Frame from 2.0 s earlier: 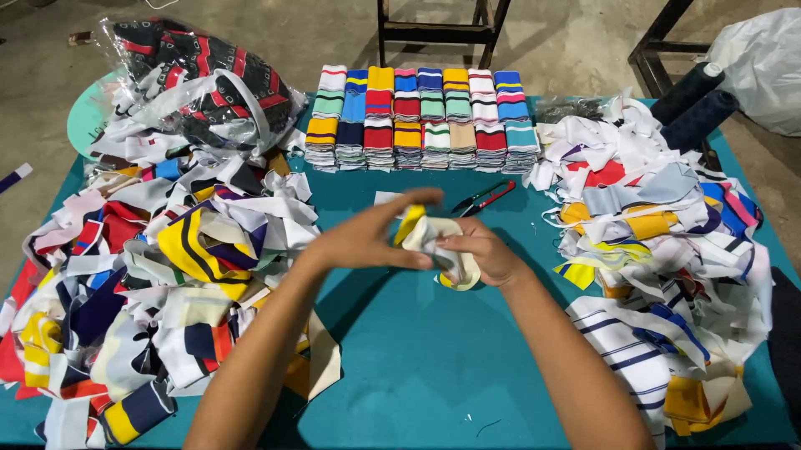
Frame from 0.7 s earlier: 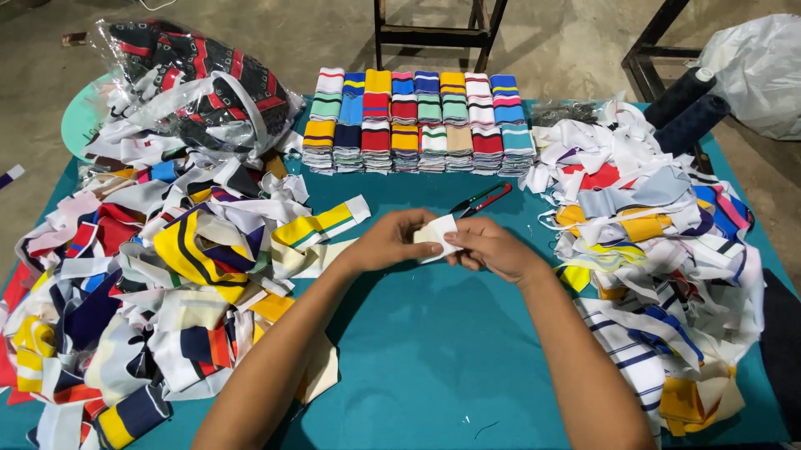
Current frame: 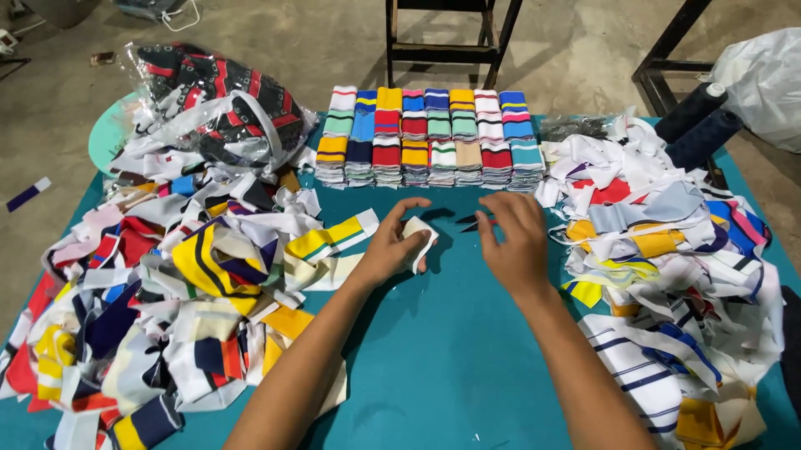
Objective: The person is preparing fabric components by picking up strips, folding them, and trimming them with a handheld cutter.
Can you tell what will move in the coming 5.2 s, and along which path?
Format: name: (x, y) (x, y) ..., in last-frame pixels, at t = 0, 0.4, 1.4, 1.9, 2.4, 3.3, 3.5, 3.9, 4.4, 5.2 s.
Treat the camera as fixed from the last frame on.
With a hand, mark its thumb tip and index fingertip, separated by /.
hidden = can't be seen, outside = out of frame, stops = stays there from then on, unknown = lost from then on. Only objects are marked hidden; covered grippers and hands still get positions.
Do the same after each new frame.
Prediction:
red and black thread snips: (473, 221) (473, 221) (457, 218) (465, 216) (465, 216) (459, 226) stops
left hand: (427, 236)/(432, 204) (420, 229)/(428, 208) (414, 220)/(422, 194) (438, 243)/(436, 186) (434, 237)/(442, 228) (435, 233)/(442, 206) (438, 240)/(448, 215) stops
right hand: (486, 218)/(484, 208) (484, 237)/(478, 227) (477, 223)/(467, 223) (442, 227)/(446, 223) (441, 225)/(446, 223) (456, 218)/(459, 243) stops

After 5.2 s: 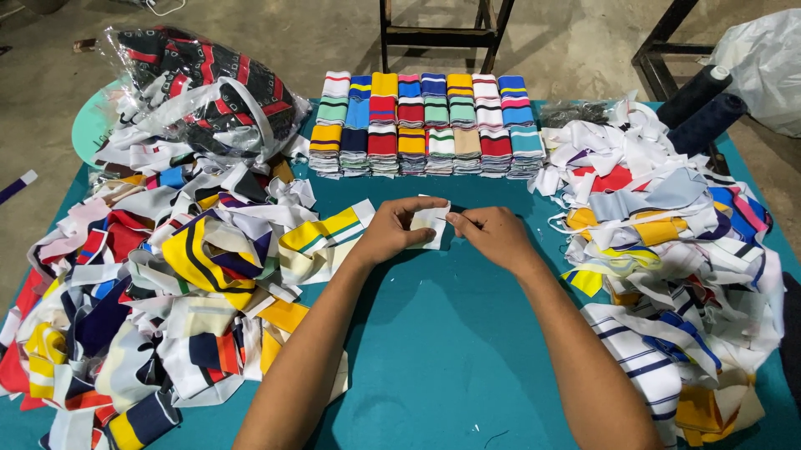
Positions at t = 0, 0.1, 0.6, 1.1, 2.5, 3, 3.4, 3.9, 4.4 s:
red and black thread snips: (458, 215) (459, 214) (459, 212) (459, 213) (462, 216) (461, 217) (464, 220) (472, 209) (481, 197)
left hand: (435, 233)/(447, 201) (433, 232)/(445, 200) (434, 232)/(445, 197) (435, 231)/(446, 195) (437, 235)/(448, 197) (437, 236)/(449, 194) (441, 243)/(453, 195) (439, 246)/(453, 198) (443, 247)/(456, 187)
right hand: (453, 210)/(461, 240) (455, 210)/(463, 240) (455, 209)/(463, 239) (454, 211)/(463, 240) (446, 213)/(454, 241) (446, 213)/(453, 240) (439, 214)/(457, 245) (441, 210)/(452, 239) (455, 206)/(460, 202)

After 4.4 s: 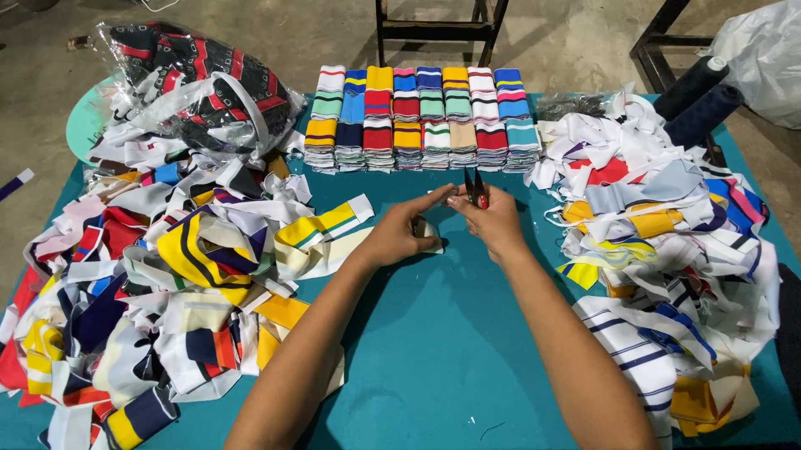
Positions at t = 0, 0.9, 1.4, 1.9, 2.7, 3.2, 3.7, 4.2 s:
yellow, green and white striped fabric strip: (325, 254) (375, 253) (372, 190) (389, 249) (383, 230) (380, 270) (381, 260) (387, 261)
red and black thread snips: (477, 191) (468, 186) (476, 212) (496, 223) (499, 209) (468, 230) (477, 187) (468, 192)
small white fabric scrap: hidden hidden hidden hidden (488, 237) (468, 260) (431, 211) (432, 216)
left hand: (439, 241)/(451, 181) (446, 202)/(456, 171) (271, 140)/(265, 112) (263, 205)/(247, 163) (324, 234)/(329, 217) (456, 275)/(476, 218) (422, 210)/(440, 196) (437, 227)/(443, 215)
right hand: (451, 200)/(456, 197) (451, 193)/(461, 203) (449, 240)/(463, 245) (488, 252)/(495, 247) (479, 239)/(499, 234) (446, 261)/(472, 262) (450, 200)/(450, 196) (440, 216)/(443, 207)

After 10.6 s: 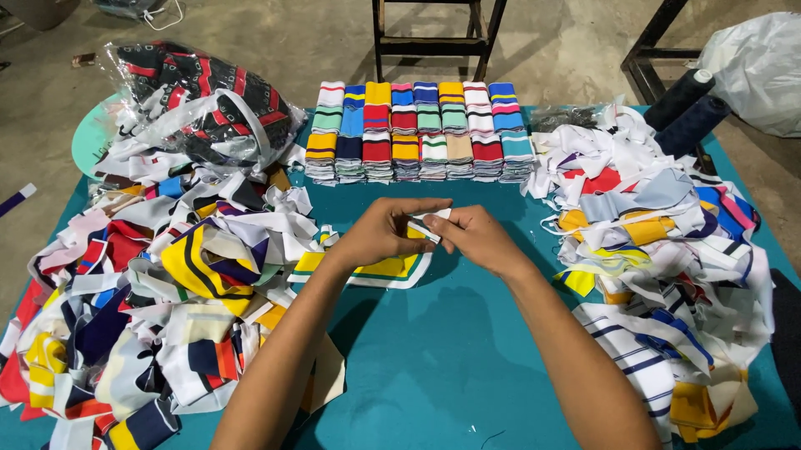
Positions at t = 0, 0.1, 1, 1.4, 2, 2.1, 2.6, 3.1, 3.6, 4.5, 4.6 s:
yellow, green and white striped fabric strip: (382, 270) (382, 270) (379, 273) (383, 265) (414, 225) (411, 246) (401, 276) (406, 252) (413, 285) (406, 287) (399, 300)
small white fabric scrap: (431, 222) (432, 224) (447, 222) hidden hidden hidden hidden hidden hidden hidden hidden
left hand: (434, 250)/(448, 205) (437, 252)/(451, 207) (423, 254)/(443, 189) (422, 231)/(435, 201) (437, 243)/(437, 207) (428, 256)/(427, 250) (434, 231)/(442, 254) (411, 193)/(424, 217) (425, 262)/(435, 268) (417, 262)/(423, 272) (420, 243)/(426, 225)
right hand: (430, 219)/(445, 248) (428, 221)/(444, 252) (458, 220)/(462, 211) (566, 154)/(582, 148) (462, 194)/(463, 195) (483, 183)/(483, 185) (461, 206)/(453, 219) (404, 258)/(393, 264) (446, 204)/(449, 237) (447, 215)/(434, 226) (437, 225)/(425, 237)

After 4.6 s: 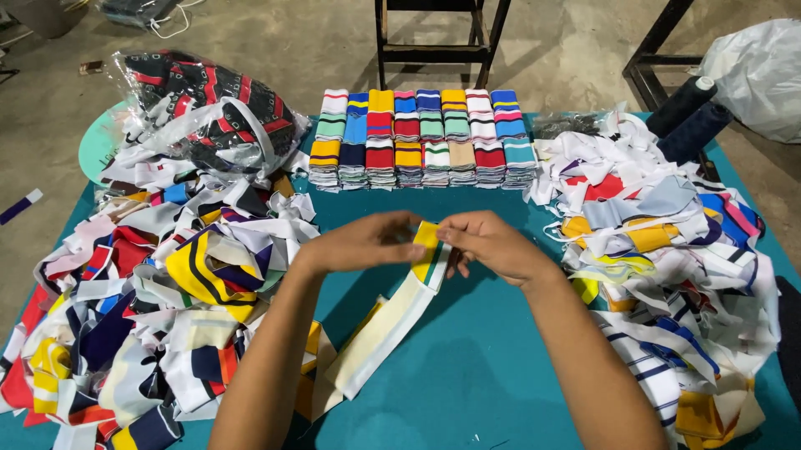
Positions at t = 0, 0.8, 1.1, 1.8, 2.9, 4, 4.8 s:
red and black thread snips: hidden (516, 232) (506, 219) stops
left hand: (422, 251)/(428, 232) (416, 213)/(410, 235) (421, 219)/(421, 232) (434, 240)/(434, 245) (423, 228)/(425, 230) stops
right hand: (439, 232)/(426, 244) (456, 213)/(456, 212) (433, 232)/(428, 230) (446, 229)/(442, 244) (435, 230)/(428, 239) (437, 225)/(430, 240) (431, 238)/(423, 236)

